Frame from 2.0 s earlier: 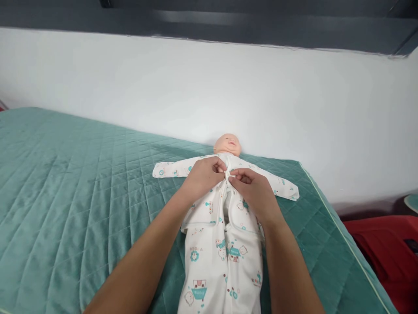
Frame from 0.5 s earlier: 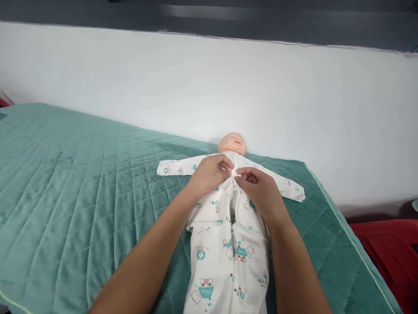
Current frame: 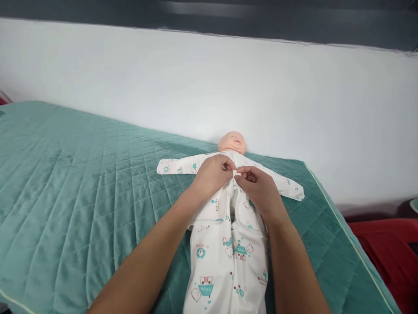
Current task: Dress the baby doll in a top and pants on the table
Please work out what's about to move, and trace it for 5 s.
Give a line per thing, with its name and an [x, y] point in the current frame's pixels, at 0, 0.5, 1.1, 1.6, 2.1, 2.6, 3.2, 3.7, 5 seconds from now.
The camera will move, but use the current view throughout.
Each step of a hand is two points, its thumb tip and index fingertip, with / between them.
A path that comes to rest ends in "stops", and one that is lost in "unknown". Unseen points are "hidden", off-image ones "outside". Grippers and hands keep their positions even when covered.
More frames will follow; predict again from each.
left hand: [228, 172]/[234, 171] [232, 173]/[235, 175] [228, 175]/[234, 174] [232, 172]/[234, 174] [232, 175]/[234, 175] [229, 174]/[232, 175] [231, 168]/[234, 173] [232, 173]/[238, 176] [228, 196]/[226, 195]
right hand: [236, 176]/[236, 173] [237, 176]/[237, 175] [238, 178]/[237, 176] [240, 177]/[236, 177] [238, 177]/[235, 178] [237, 178]/[238, 177] [235, 179]/[237, 177] [238, 180]/[231, 182] [235, 193]/[238, 199]

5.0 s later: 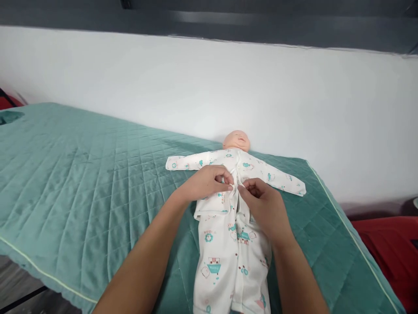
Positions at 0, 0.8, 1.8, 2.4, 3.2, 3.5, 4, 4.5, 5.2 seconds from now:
white printed baby top: [235, 181] [238, 181] [237, 181] [235, 182] [238, 185] [236, 187] [235, 184] [238, 191] [237, 193]
white printed baby pants: [234, 257] [234, 257] [234, 257] [234, 257] [234, 257] [234, 257] [234, 257] [234, 257] [228, 244]
left hand: [234, 188]/[231, 187] [244, 184]/[238, 181] [233, 187]/[237, 184] [236, 207]/[234, 205] [238, 216]/[244, 215] [224, 221]/[231, 227] [197, 212]/[197, 209] [192, 229]/[194, 230] outside
right hand: [240, 186]/[242, 192] [242, 187]/[241, 183] [259, 180]/[259, 180] [237, 204]/[241, 179] [269, 226]/[266, 228] [267, 236]/[273, 250] [263, 226]/[263, 223] [264, 275]/[267, 249] outside

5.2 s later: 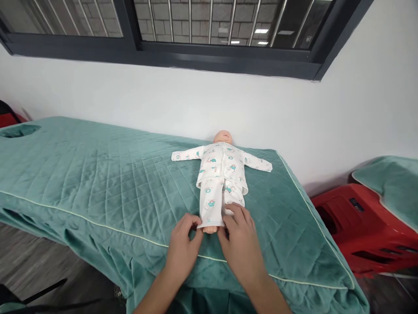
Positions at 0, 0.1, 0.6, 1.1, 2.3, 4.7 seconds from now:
white printed baby pants: [221, 200] [222, 201] [223, 201] [223, 200] [223, 199] [224, 208]
left hand: [202, 224]/[203, 228] [200, 227]/[200, 232] [214, 237]/[222, 228] [224, 220]/[228, 220] [202, 230]/[204, 228] unknown
right hand: [225, 224]/[219, 224] [226, 228]/[221, 229] [248, 239]/[242, 224] [243, 227]/[237, 227] [225, 225]/[219, 226] [209, 235]/[215, 246]

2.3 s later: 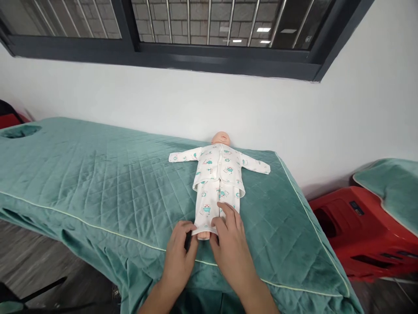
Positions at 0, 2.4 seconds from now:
white printed baby pants: [218, 202] [220, 211]
right hand: [218, 229]/[212, 230] [203, 238]/[209, 249]

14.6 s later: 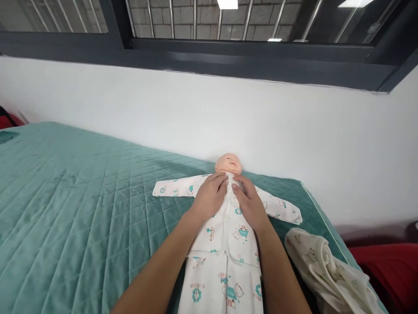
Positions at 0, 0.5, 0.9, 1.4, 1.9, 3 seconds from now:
left hand: [226, 181]/[233, 178] [225, 183]/[233, 178] [225, 183]/[233, 182] [227, 183]/[233, 181] [230, 189]/[233, 195] [231, 215]/[231, 212]

